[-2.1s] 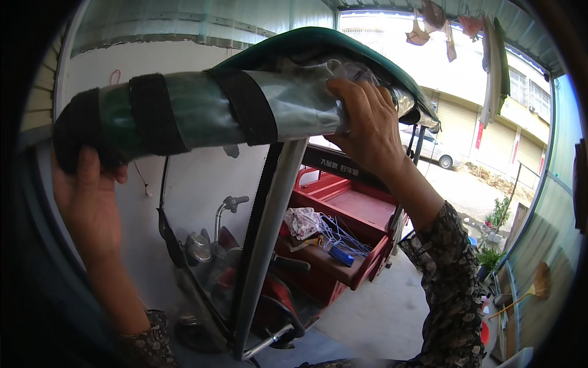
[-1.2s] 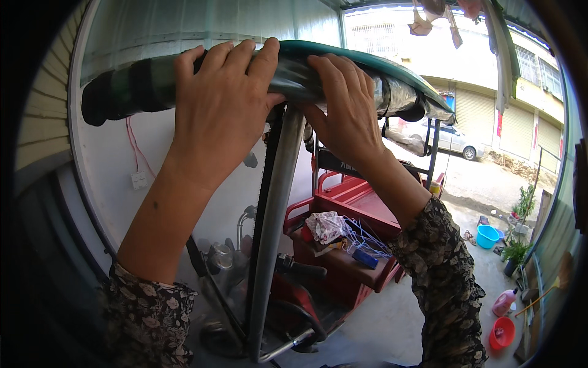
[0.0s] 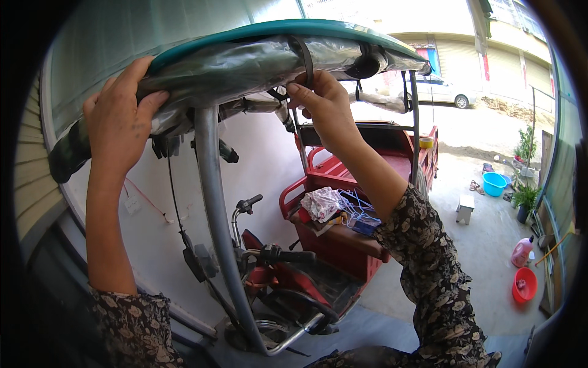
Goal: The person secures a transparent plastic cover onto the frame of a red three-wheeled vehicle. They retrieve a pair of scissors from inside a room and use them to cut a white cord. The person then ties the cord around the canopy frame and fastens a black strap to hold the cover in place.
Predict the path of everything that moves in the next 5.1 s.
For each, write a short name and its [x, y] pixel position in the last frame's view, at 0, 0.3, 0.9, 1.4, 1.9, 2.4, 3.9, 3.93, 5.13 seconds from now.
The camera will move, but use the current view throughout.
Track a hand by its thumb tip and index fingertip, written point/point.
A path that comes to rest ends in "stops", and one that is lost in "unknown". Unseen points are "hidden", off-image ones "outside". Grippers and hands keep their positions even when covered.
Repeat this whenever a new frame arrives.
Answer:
rolled transparent plastic cover: [207, 78] [212, 81] [213, 89] [207, 83] [206, 83] [199, 93] [175, 165] [176, 164] [168, 102]
black strap: [308, 69] [327, 62] [324, 64] [326, 75] [317, 80] [315, 82] [291, 60] stops
left hand: [153, 91]/[148, 61] [147, 100]/[145, 60] [160, 112]/[147, 60] [163, 99]/[152, 56] [163, 99]/[148, 57] [166, 113]/[151, 65] [203, 207]/[201, 188] [202, 208]/[200, 189] [141, 118]/[137, 81]
right hand: [290, 84]/[295, 82] [323, 73]/[322, 75] [321, 80]/[330, 72] [317, 90]/[322, 82] [313, 101]/[315, 96] [309, 107]/[308, 97] [191, 106]/[186, 90] [191, 108]/[187, 90] [200, 106]/[196, 46]

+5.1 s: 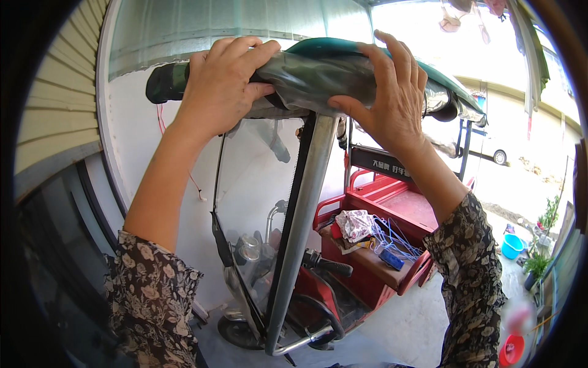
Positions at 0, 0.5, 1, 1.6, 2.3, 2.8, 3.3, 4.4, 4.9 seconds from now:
rolled transparent plastic cover: [308, 83] [315, 92] [322, 141] [303, 185] hidden hidden hidden hidden hidden
left hand: [261, 86]/[272, 48] [257, 113]/[276, 69] [265, 212]/[278, 189] [272, 267]/[279, 251] outside unknown
right hand: [334, 100]/[358, 47] [337, 105]/[359, 44] [339, 161]/[355, 112] [393, 282]/[397, 262] outside outside outside unknown

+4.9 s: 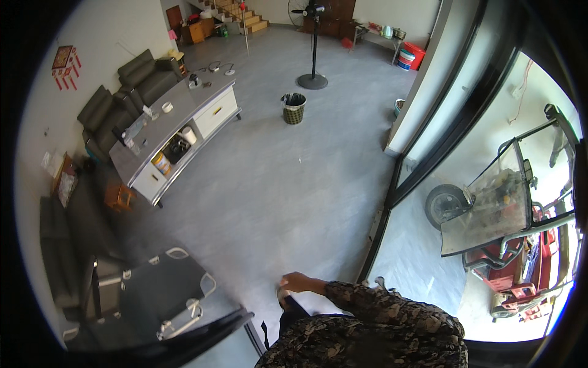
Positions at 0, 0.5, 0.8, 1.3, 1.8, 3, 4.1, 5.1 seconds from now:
right hand: [283, 287]/[284, 285] [327, 221]/[332, 222] [326, 172]/[328, 173] [357, 121]/[358, 123] [381, 123]/[381, 125] [381, 66]/[382, 68] [358, 40]/[359, 41] [352, 31]/[353, 32]

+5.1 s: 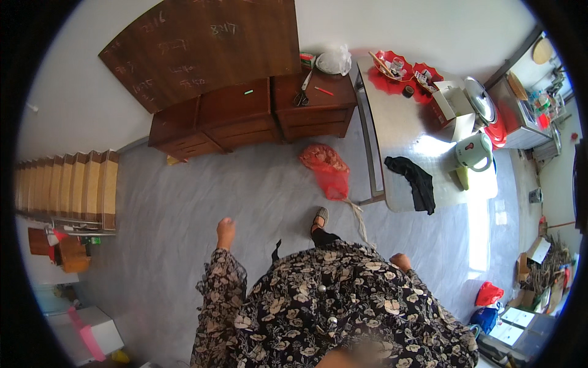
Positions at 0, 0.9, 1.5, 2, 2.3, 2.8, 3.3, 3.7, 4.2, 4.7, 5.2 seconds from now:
black-handled scissors: [304, 88] [300, 78] [305, 101] [353, 199] [389, 293] outside outside outside outside hidden hidden
left hand: [232, 217]/[228, 219] [305, 92]/[295, 87] [303, 109]/[300, 112] [341, 207]/[344, 207] [365, 300]/[367, 298] outside outside outside outside outside unknown
right hand: [387, 264]/[388, 259] [346, 224]/[348, 229] [324, 214]/[327, 219] [333, 245]/[338, 243] [358, 312]/[358, 297] outside outside outside outside outside unknown

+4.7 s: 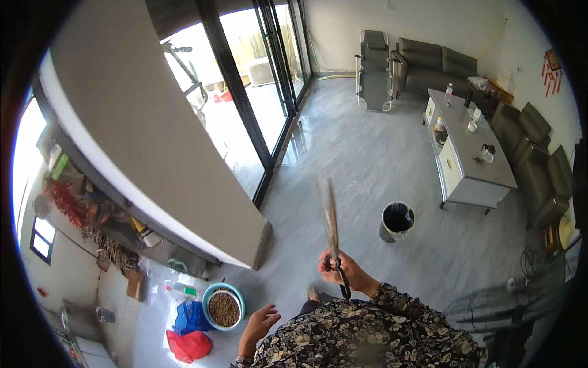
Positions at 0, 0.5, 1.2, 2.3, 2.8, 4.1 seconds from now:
black-framed glass door: [287, 51] [287, 51] [287, 51] [287, 51] [287, 51] [324, 51]
black-handled scissors: [334, 244] [300, 152] [291, 105] [302, 71] [290, 65] [303, 53]
left hand: [280, 314]/[274, 304] [314, 152]/[320, 151] [299, 104]/[299, 106] [306, 70]/[306, 72] [293, 64]/[294, 65] [305, 52]/[305, 52]
right hand: [322, 275]/[321, 259] [314, 154]/[317, 143] [325, 93]/[324, 90] [324, 54]/[324, 54] [288, 34]/[288, 32] [338, 46]/[338, 46]

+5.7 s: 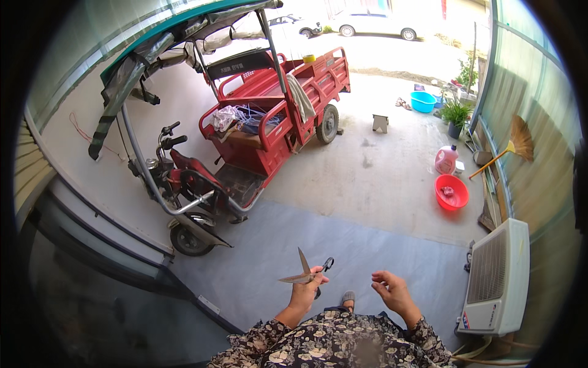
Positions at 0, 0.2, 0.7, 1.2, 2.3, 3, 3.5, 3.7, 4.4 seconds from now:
black-handled scissors: [308, 277] [333, 233] [346, 145] [333, 111] [316, 28] [293, 17] [289, 18] [291, 19] [291, 25]
left hand: [322, 272]/[323, 267] [345, 229]/[347, 228] [352, 142]/[355, 144] [337, 108]/[341, 110] [280, 24]/[270, 26] [278, 17]/[279, 17] [277, 21]/[278, 21] [276, 22]/[279, 22] [276, 32]/[277, 33]
right hand: [374, 283]/[376, 275] [372, 242]/[373, 232] [362, 152]/[362, 140] [344, 118]/[338, 107] [325, 33]/[318, 34] [300, 18]/[297, 23] [297, 22]/[295, 25] [298, 22]/[294, 24] [299, 30]/[297, 32]

